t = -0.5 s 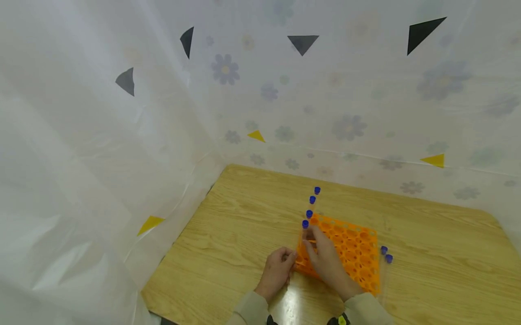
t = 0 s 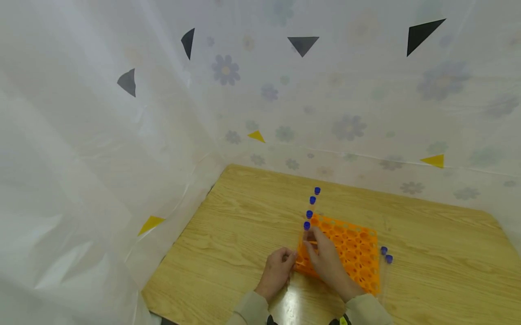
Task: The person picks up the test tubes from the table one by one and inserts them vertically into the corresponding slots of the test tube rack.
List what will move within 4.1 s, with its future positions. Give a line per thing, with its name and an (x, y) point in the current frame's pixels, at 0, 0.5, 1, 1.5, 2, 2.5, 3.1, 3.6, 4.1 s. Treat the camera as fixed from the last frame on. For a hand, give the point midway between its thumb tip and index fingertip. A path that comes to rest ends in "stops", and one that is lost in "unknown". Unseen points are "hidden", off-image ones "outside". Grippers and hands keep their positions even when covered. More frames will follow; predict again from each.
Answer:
right hand: (306, 238) (306, 239) (307, 239) (316, 243) (333, 248) (377, 249) (400, 266) (391, 271) (398, 277)

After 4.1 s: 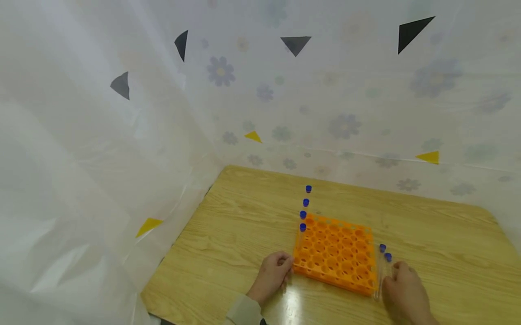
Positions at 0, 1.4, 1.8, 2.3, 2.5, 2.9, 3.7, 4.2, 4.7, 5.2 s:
clear test tube with blue cap: (384, 276) (386, 247) (377, 240) (358, 238) (343, 242) (318, 244) (296, 250) (297, 252) stops
right hand: (395, 274) (389, 246) (378, 239) (356, 237) (341, 240) (318, 243) (299, 247) (300, 249) stops

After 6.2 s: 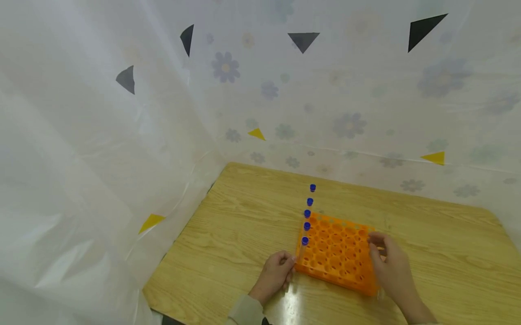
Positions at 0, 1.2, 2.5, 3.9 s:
clear test tube with blue cap: hidden (385, 272) (395, 259) (358, 244)
right hand: (373, 241) (389, 260) (395, 257) (354, 242)

